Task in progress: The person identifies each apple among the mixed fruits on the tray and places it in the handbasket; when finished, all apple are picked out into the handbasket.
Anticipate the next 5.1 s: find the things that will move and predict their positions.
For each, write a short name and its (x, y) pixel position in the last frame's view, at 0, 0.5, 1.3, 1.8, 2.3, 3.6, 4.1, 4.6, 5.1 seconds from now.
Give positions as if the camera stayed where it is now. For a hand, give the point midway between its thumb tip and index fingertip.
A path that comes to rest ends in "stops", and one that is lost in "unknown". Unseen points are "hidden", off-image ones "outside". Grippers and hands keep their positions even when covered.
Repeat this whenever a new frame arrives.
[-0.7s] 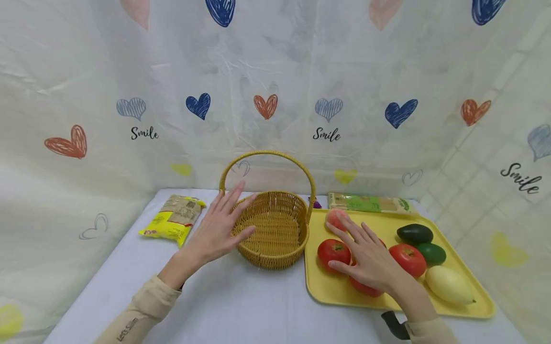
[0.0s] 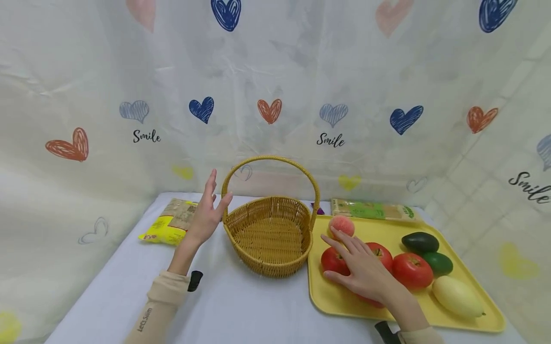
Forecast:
red apple: (335, 261) (335, 261) (335, 263) (336, 266) (324, 255) (280, 235) (260, 234) (257, 232) (254, 233)
right hand: (331, 256) (329, 260) (333, 266) (334, 270) (325, 258) (278, 239) (260, 237) (258, 235) (256, 236)

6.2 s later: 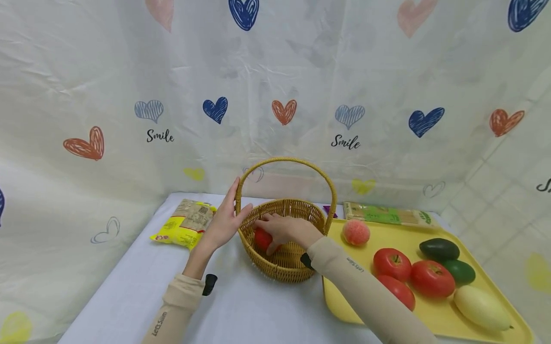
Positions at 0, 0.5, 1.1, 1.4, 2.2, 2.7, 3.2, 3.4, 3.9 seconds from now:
red apple: (398, 293) (398, 293) (398, 293) (398, 293) (398, 293) (398, 293) (403, 301) (404, 304) (409, 309)
right hand: (266, 241) (270, 239) (296, 250) (310, 262) (365, 281) (382, 296) (387, 305) (391, 310) (397, 311)

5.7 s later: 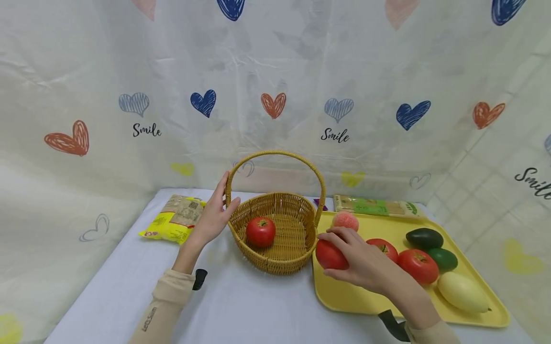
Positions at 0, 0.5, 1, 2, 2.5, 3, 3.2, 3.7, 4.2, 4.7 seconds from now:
red apple: (331, 253) (313, 239) (298, 231) (287, 224) (285, 220) (285, 222) stops
right hand: (328, 258) (311, 243) (298, 234) (286, 228) (282, 218) (283, 222) (283, 223) (283, 227) (284, 227) (294, 233)

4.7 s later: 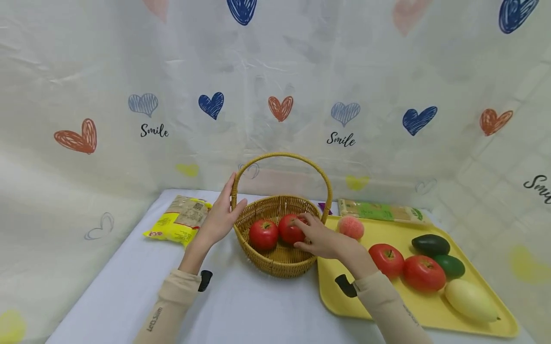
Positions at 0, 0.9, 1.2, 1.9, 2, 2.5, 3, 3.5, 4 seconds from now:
right hand: (299, 235) (334, 240) (357, 237) (375, 244) (377, 247) (378, 252) (380, 256) stops

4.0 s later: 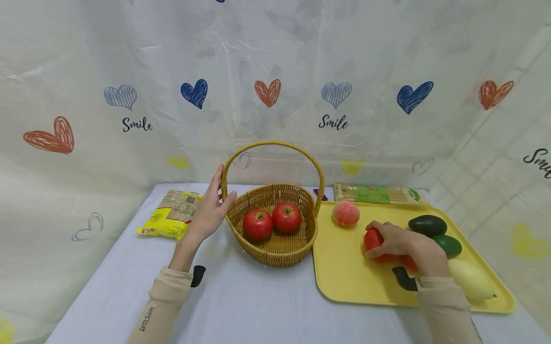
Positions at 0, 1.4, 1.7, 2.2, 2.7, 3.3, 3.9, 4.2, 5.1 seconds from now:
red apple: (378, 244) (365, 224) (348, 225) (328, 230) (313, 231) (293, 225) (281, 233) (276, 238) (275, 238)
right hand: (376, 242) (363, 225) (348, 228) (331, 232) (315, 232) (293, 228) (280, 234) (274, 239) (273, 240)

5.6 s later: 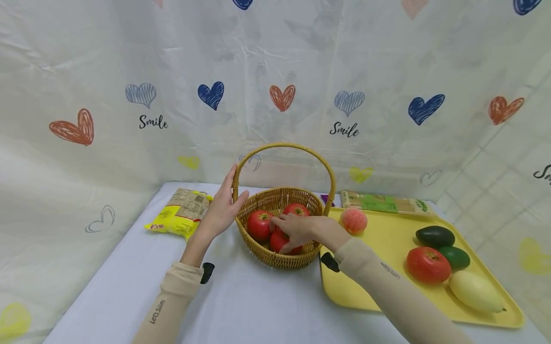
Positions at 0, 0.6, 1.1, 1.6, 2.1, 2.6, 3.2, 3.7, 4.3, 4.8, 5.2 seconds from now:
red apple: (428, 265) (428, 265) (428, 265) (428, 265) (428, 265) (415, 261) (419, 261) (421, 263) (416, 269) (396, 262) (371, 254)
right hand: (282, 243) (288, 238) (319, 240) (357, 249) (396, 260) (415, 262) (420, 264) (420, 267) (414, 273) (395, 268) (370, 264)

